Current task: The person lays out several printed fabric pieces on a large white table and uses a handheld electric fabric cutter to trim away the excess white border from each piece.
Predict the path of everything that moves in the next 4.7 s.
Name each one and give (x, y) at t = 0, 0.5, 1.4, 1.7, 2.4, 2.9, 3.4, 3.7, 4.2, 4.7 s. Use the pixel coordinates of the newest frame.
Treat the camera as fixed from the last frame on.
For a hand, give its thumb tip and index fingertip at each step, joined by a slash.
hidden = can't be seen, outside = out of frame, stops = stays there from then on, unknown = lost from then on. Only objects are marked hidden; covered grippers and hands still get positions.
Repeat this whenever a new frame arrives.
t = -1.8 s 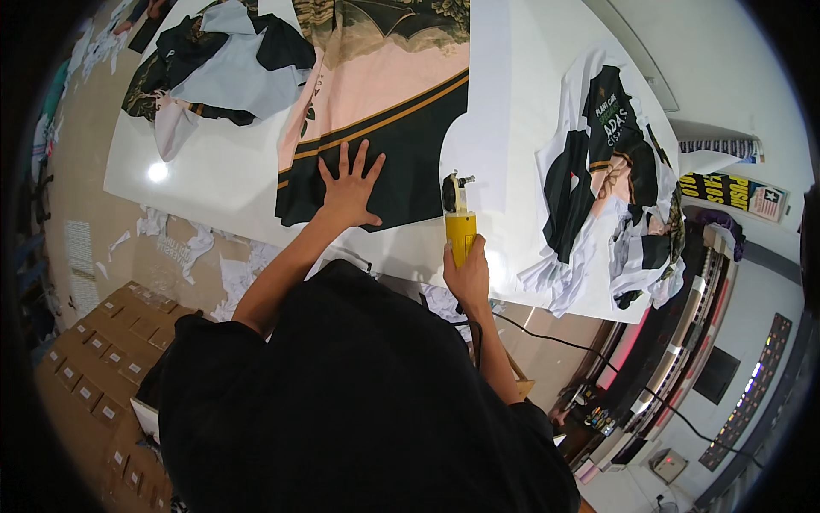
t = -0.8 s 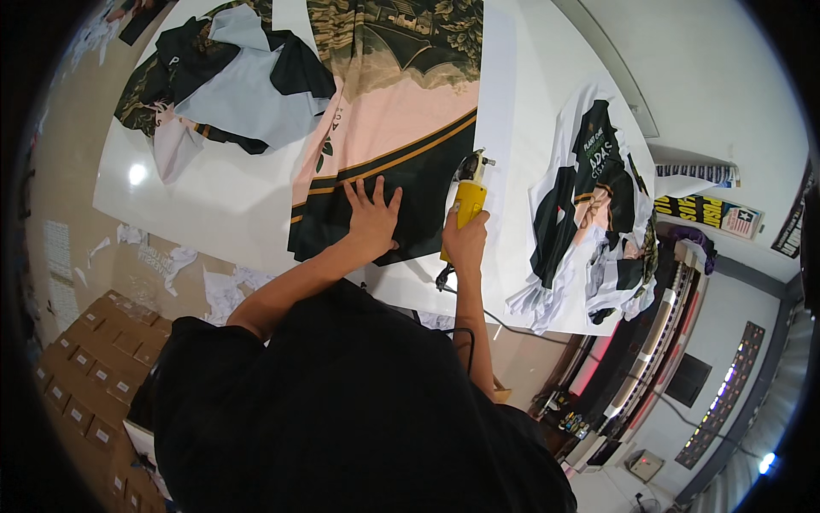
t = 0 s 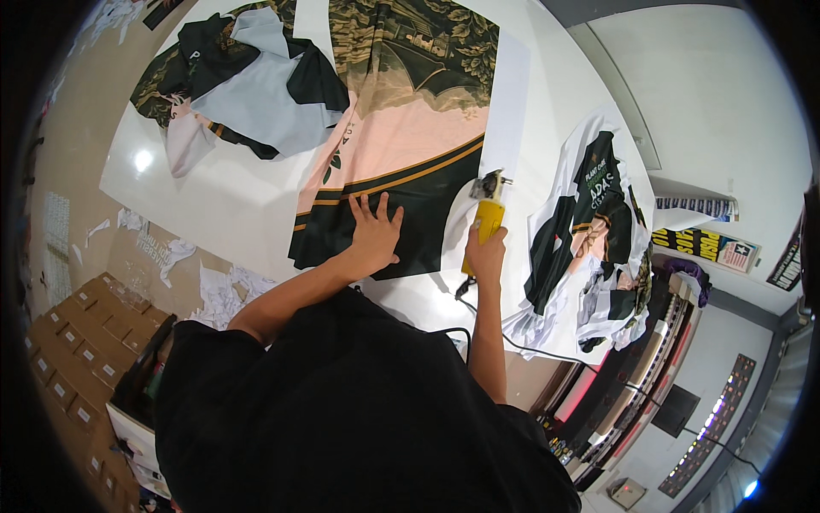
yellow electric fabric cutter: (489, 214) (492, 199) (510, 94) (513, 67) (517, 119) (523, 349) (533, 385) (538, 378) (573, 297) (561, 242)
landscape-print green and peach fabric panel: (404, 135) (404, 135) (404, 135) (404, 135) (387, 140) (278, 63) stops
dark green sleeve panel with red-white flag: (548, 256) (548, 256) (548, 256) (548, 256) (548, 256) (548, 256) (548, 256) (527, 244) (473, 114) (435, 145)
green and peach shirt panel with ADAS lettering: (597, 199) (597, 199) (597, 199) (597, 199) (597, 199) (597, 199) (597, 199) (597, 199) (568, 174) (543, 208)
left hand: (394, 261)/(398, 209) (391, 257)/(391, 213) (393, 261)/(387, 219) (394, 264)/(387, 221) (382, 274)/(383, 265) (205, 56)/(183, 60) (422, 368)/(431, 367) (534, 262)/(543, 235) (449, 65)/(450, 33) (436, 231)/(435, 167)
right hand: (475, 226)/(493, 231) (479, 213)/(496, 217) (499, 104)/(517, 112) (502, 76)/(522, 82) (508, 127)/(522, 131) (513, 355)/(517, 356) (524, 389)/(525, 388) (530, 382)/(532, 382) (565, 304)/(566, 302) (556, 250)/(552, 250)

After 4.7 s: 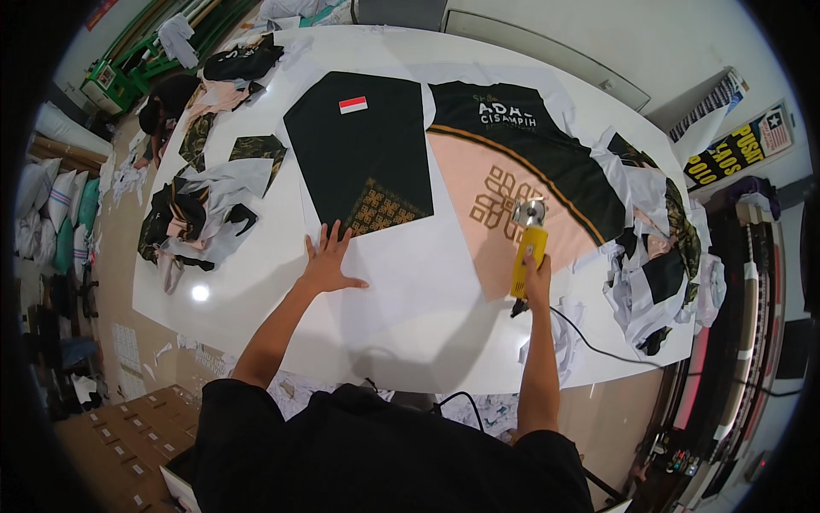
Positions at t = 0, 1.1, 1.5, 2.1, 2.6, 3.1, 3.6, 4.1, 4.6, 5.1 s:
yellow electric fabric cutter: (533, 242) (477, 414) (474, 394) (467, 370) (458, 332) (448, 283) (437, 231) (430, 197) (426, 185) (423, 153)
left hand: (366, 289)/(345, 231) (337, 368)/(332, 308) unknown
right hand: (529, 254)/(531, 255) (469, 431)/(491, 416) (466, 413)/(486, 400) (459, 389)/(479, 379) (452, 351)/(471, 343) (443, 304)/(463, 295) (431, 249)/(453, 245) (424, 216)/(444, 211) (418, 202)/(442, 195) (414, 169)/(438, 165)

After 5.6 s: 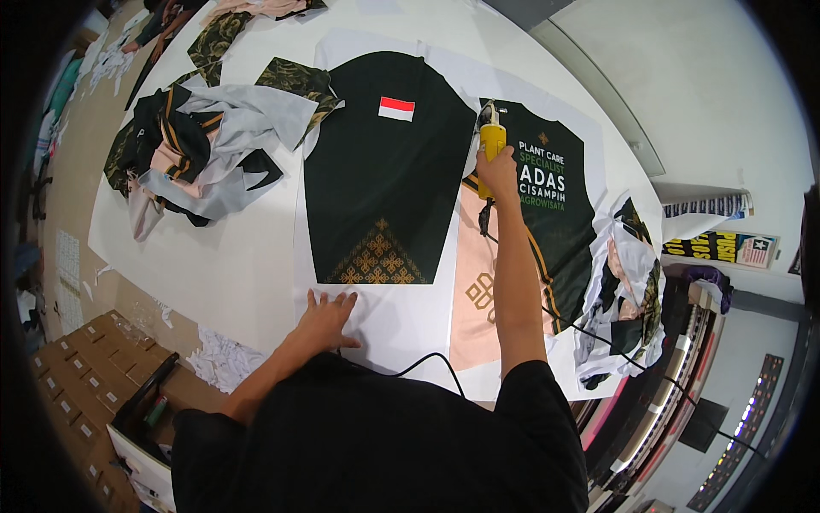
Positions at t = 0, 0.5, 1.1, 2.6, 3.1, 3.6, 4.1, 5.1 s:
yellow electric fabric cutter: (493, 137) (489, 89) (516, 207) (462, 348) (471, 338) (477, 326) (482, 307) (480, 273)
dark green sleeve panel with red-white flag: (387, 171) (384, 199) (352, 221) (288, 248) stops
left hand: (358, 348)/(349, 293) (363, 366)/(356, 339) (313, 270)/(299, 220) (251, 251)/(228, 209) (250, 251)/(228, 211) (270, 284)/(246, 247) (294, 297)/(263, 270) (291, 290)/(262, 269)
right hand: (481, 149)/(502, 154) (481, 99)/(502, 99) (512, 213)/(509, 214) (447, 354)/(460, 364) (456, 348)/(470, 354) (464, 338)/(479, 342) (470, 323)/(489, 319) (473, 293)/(492, 284)

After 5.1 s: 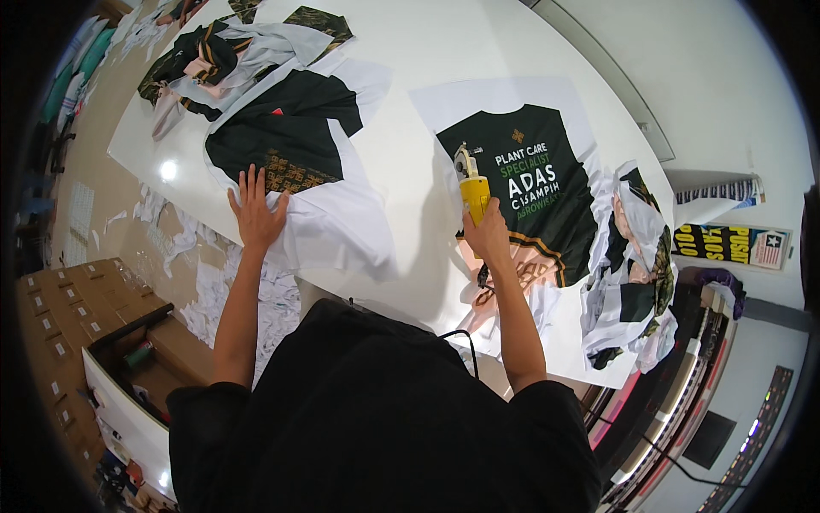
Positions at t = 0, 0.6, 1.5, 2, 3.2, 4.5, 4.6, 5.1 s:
yellow electric fabric cutter: (474, 192) (466, 170) (440, 88) (589, 219) (510, 293) (424, 297) (427, 292) (447, 243)
dark green sleeve panel with red-white flag: (284, 139) (284, 139) (284, 139) (291, 133) (259, 137) stops
green and peach shirt panel with ADAS lettering: (529, 205) (529, 205) (529, 205) (529, 205) (421, 91) (401, 124) stops
right hand: (466, 212)/(487, 207) (461, 192)/(480, 185) (432, 101)/(455, 103) (586, 227)/(581, 231) (501, 305)/(509, 308) (408, 309)/(430, 313) (410, 305)/(431, 309) (432, 255)/(451, 260)

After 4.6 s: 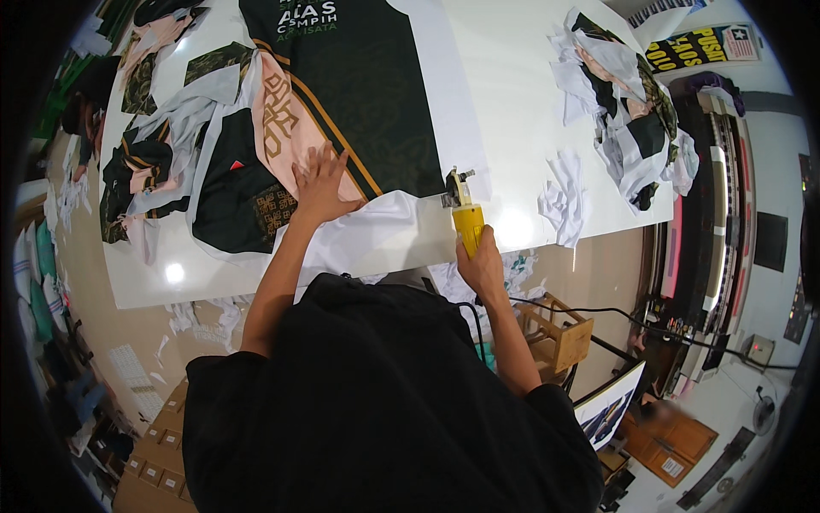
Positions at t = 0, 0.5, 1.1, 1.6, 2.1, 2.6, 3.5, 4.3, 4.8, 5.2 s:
yellow electric fabric cutter: (468, 221) (459, 169) (446, 90) (432, 29) (450, 45) (444, 47) (417, 29) outside (470, 34) (531, 180)
green and peach shirt panel with ADAS lettering: (348, 92) (348, 92) (348, 92) (348, 92) (337, 90) (333, 82) (333, 82) (333, 82) (327, 105) (326, 120)
left hand: (358, 204)/(345, 149) (360, 205)/(346, 151) (363, 209)/(346, 153) (378, 192)/(353, 144) (368, 210)/(346, 148) (353, 228)/(332, 160) (363, 217)/(343, 159) (366, 219)/(353, 166) (355, 169)/(335, 150) (385, 218)/(372, 187)
right hand: (460, 241)/(480, 233) (453, 187)/(472, 181) (439, 105)/(460, 103) (423, 42)/(445, 40) (451, 60)/(467, 53) (453, 64)/(462, 50) (415, 44)/(436, 37) outside (460, 39)/(478, 47) (524, 190)/(538, 188)

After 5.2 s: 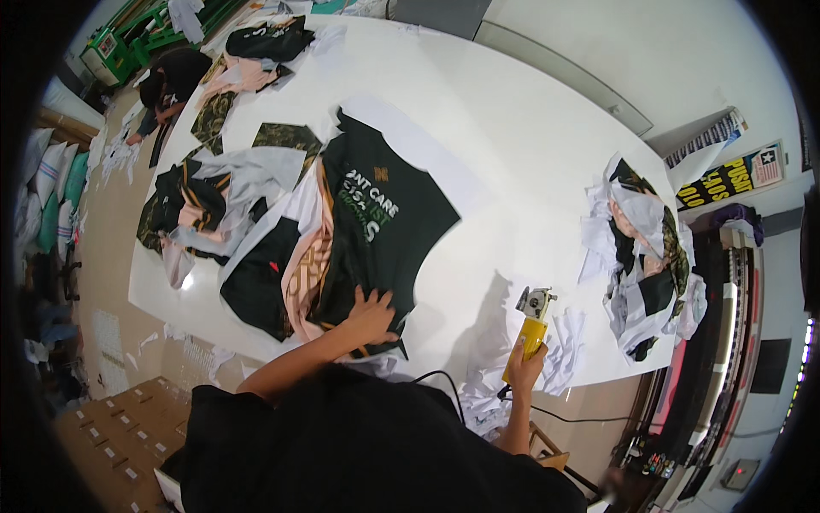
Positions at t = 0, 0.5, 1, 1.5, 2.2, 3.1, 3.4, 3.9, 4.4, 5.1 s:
yellow electric fabric cutter: (532, 333) (476, 370) (469, 343) (467, 320) (457, 249) (467, 268) (460, 263) (442, 241) (436, 216) (474, 265)
green and peach shirt panel with ADAS lettering: (365, 237) (368, 259) (364, 269) (364, 269) (364, 269) (364, 269) (364, 269) (356, 265) (353, 263) (363, 275)
left hand: (393, 340)/(389, 308) (379, 356)/(374, 328) (377, 358)/(372, 333) (378, 358)/(373, 334) (381, 356)/(373, 334) (378, 353)/(365, 337) (379, 353)/(366, 335) (378, 354)/(369, 334) (379, 358)/(374, 339) (396, 358)/(391, 336)
right hand: (522, 342)/(536, 341) (469, 384)/(489, 373) (462, 359)/(480, 350) (460, 335)/(478, 328) (450, 266)/(470, 260) (473, 287)/(484, 270) (462, 284)/(476, 268) (437, 258)/(457, 250) (425, 232)/(450, 228) (468, 283)/(488, 275)

